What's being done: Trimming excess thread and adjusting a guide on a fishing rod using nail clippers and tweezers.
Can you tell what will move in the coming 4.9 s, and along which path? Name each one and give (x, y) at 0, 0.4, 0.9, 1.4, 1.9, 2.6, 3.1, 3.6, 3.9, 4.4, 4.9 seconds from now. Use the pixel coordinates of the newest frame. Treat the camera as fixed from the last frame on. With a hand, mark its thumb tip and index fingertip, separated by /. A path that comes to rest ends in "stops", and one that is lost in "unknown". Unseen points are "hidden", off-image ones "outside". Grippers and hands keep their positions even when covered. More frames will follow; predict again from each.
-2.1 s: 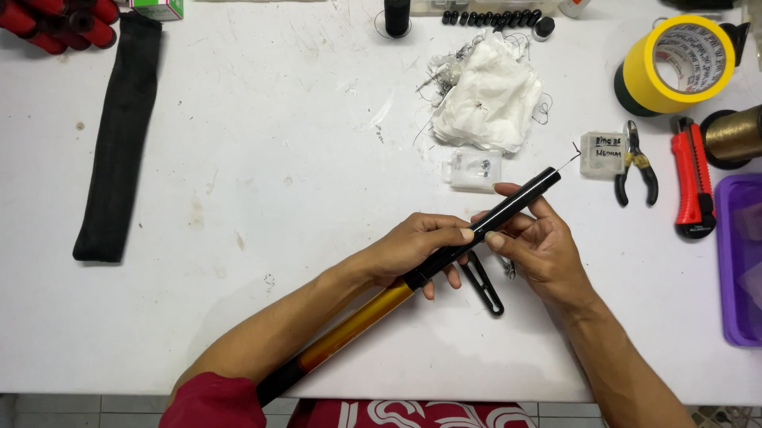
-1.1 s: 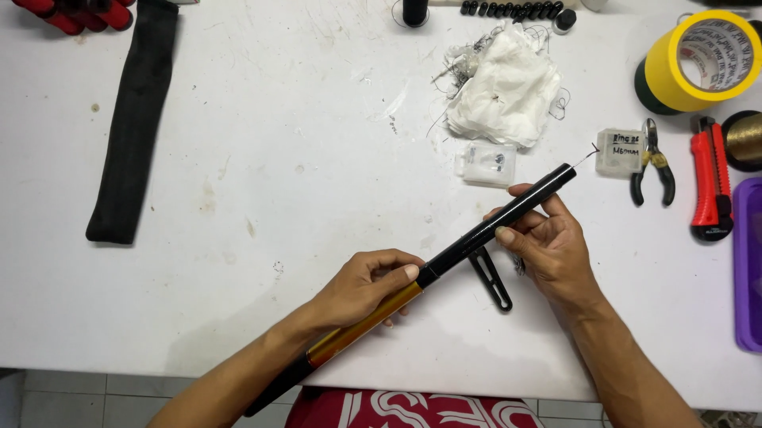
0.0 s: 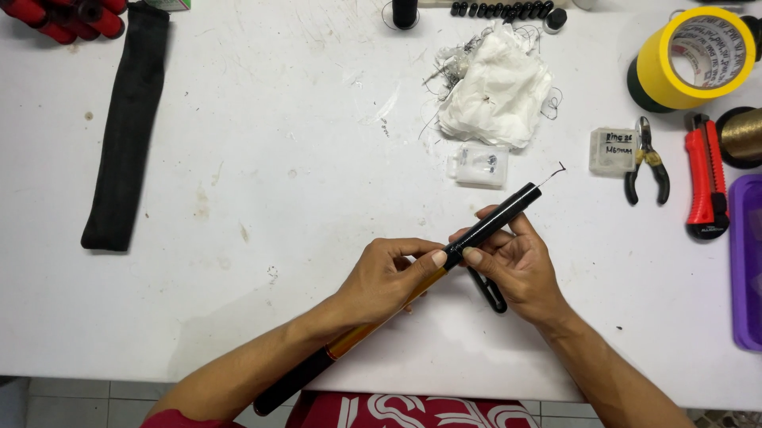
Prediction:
black and gold telescopic fishing rod: (411, 294) (411, 297) (418, 304) (421, 304) (424, 297) (426, 300) (428, 298) (433, 294) (429, 295) (388, 283) (360, 270)
left hand: (442, 256)/(450, 251) (434, 241)/(456, 256) (447, 291)/(448, 253) (451, 288)/(446, 247) (452, 288)/(447, 241) (448, 293)/(452, 258) (455, 293)/(459, 258) (458, 293)/(460, 259) (448, 297)/(454, 262) (402, 282)/(401, 246) (374, 268)/(368, 234)
right hand: (468, 253)/(476, 215) (475, 251)/(483, 212) (470, 265)/(472, 221) (465, 268)/(466, 220) (507, 226)/(483, 200) (506, 214)/(485, 210) (523, 204)/(502, 202) (524, 202)/(506, 205) (533, 191)/(505, 202) (454, 176)/(440, 182) (405, 158)/(406, 176)

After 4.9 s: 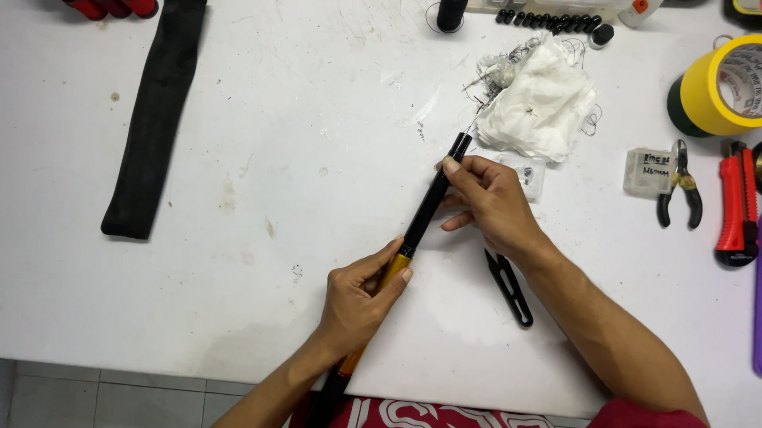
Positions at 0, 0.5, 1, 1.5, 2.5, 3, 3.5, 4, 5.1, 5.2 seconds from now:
black and gold telescopic fishing rod: (392, 275) (388, 273) (374, 262) (355, 254) stops
silver nail clippers: (544, 277) (544, 277) (544, 277) (536, 252) (467, 208) (448, 109) (430, 90) (432, 91) (421, 90) (419, 91)
left hand: (406, 274)/(401, 238) (403, 202)/(412, 200) (403, 181)/(408, 176) (376, 164)/(382, 167) (375, 165)/(383, 166) stops
right hand: (445, 164)/(443, 182) (437, 157)/(431, 169) (486, 175)/(489, 164) (535, 269)/(546, 270) (456, 219)/(465, 182) (449, 121)/(459, 96) (428, 99)/(440, 80) (433, 101)/(446, 81) (424, 100)/(435, 79) (421, 101)/(432, 80)

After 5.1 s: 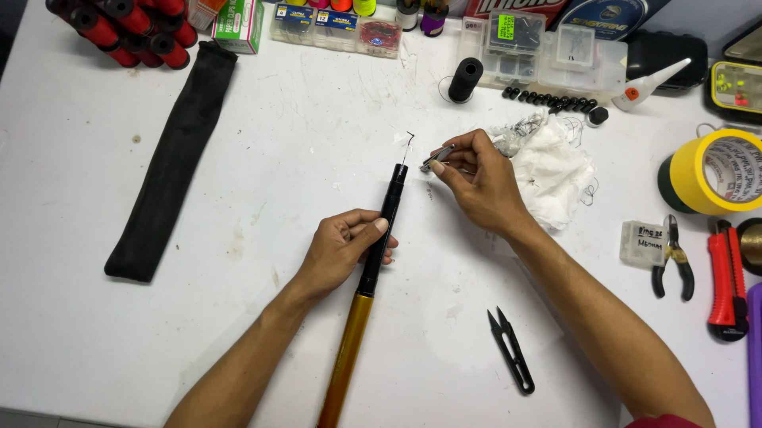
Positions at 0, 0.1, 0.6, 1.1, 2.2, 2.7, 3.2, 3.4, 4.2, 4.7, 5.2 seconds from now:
silver nail clippers: (437, 158) (435, 159) (436, 156) (457, 183) (421, 209) (432, 203) (446, 210) (438, 219) (443, 226) (562, 158) (577, 151)
left hand: (385, 224)/(393, 223) (385, 224)/(393, 223) (385, 224)/(393, 223) (383, 222)/(378, 201) (390, 231)/(397, 231) (393, 234)/(402, 228) stops
right hand: (438, 166)/(449, 147) (435, 167)/(446, 148) (436, 163)/(447, 143) (462, 188)/(469, 168) (419, 224)/(428, 196) (436, 209)/(442, 185) (449, 203)/(447, 178) (431, 225)/(422, 212) (420, 222)/(411, 218) (521, 152)/(539, 136) (542, 146)/(558, 136)

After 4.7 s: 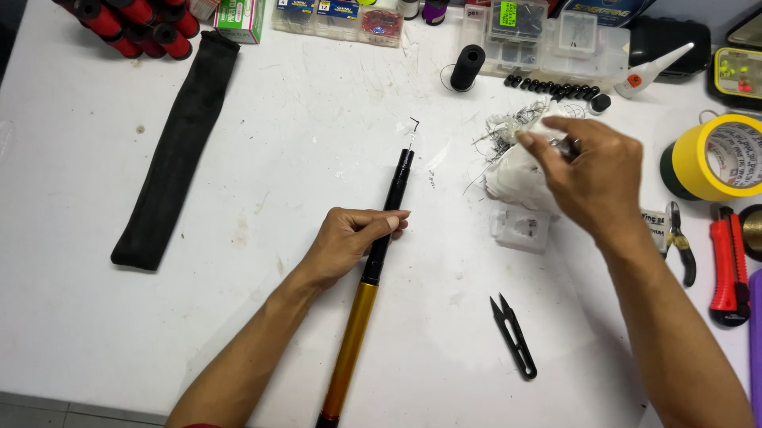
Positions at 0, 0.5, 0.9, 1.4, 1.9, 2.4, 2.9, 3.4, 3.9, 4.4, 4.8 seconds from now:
black and gold telescopic fishing rod: (364, 298) (366, 297) (367, 299) (361, 297) (361, 296) (360, 296) (360, 297) (361, 297) (364, 299) (407, 318) (411, 319)
silver nail clippers: (564, 145) (580, 138) (590, 137) (467, 153) (434, 139) (432, 142) (435, 143) (435, 143) (478, 166) (577, 232) (563, 236)
left hand: (396, 219)/(407, 217) (396, 219)/(407, 216) (396, 219)/(406, 228) (391, 211)/(366, 218) (389, 213)/(366, 217) (389, 213)/(368, 217) (389, 213)/(368, 217) (388, 214)/(367, 218) (393, 216)/(383, 201) (459, 242)/(458, 230) (464, 249)/(463, 236)
right hand: (523, 139)/(542, 123) (544, 134)/(561, 124) (555, 126)/(580, 103) (457, 161)/(465, 161) (431, 151)/(440, 127) (434, 156)/(439, 133) (434, 155)/(442, 135) (434, 152)/(442, 135) (479, 176)/(490, 157) (573, 237)/(596, 232) (557, 243)/(578, 239)

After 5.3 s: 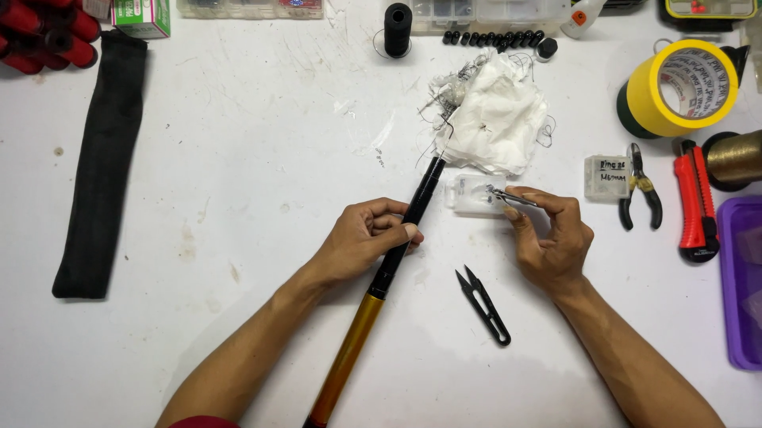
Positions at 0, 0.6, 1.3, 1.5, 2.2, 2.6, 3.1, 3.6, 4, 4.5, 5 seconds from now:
black and gold telescopic fishing rod: (369, 309) (370, 310) (375, 320) (376, 320) (378, 328) stops
silver nail clippers: (517, 199) (517, 200) (490, 225) (474, 219) (470, 238) (479, 239) (469, 243) stops
left hand: (412, 229)/(414, 215) (413, 231)/(415, 216) (422, 229)/(429, 224) (425, 232)/(430, 226) (425, 250)/(434, 240) (433, 249)/(429, 238) (437, 247)/(437, 238) stops
right hand: (511, 207)/(531, 200) (510, 208)/(530, 202) (480, 234)/(504, 227) (467, 231)/(491, 224) (464, 251)/(487, 242) (474, 254)/(499, 247) (465, 256)/(488, 251) stops

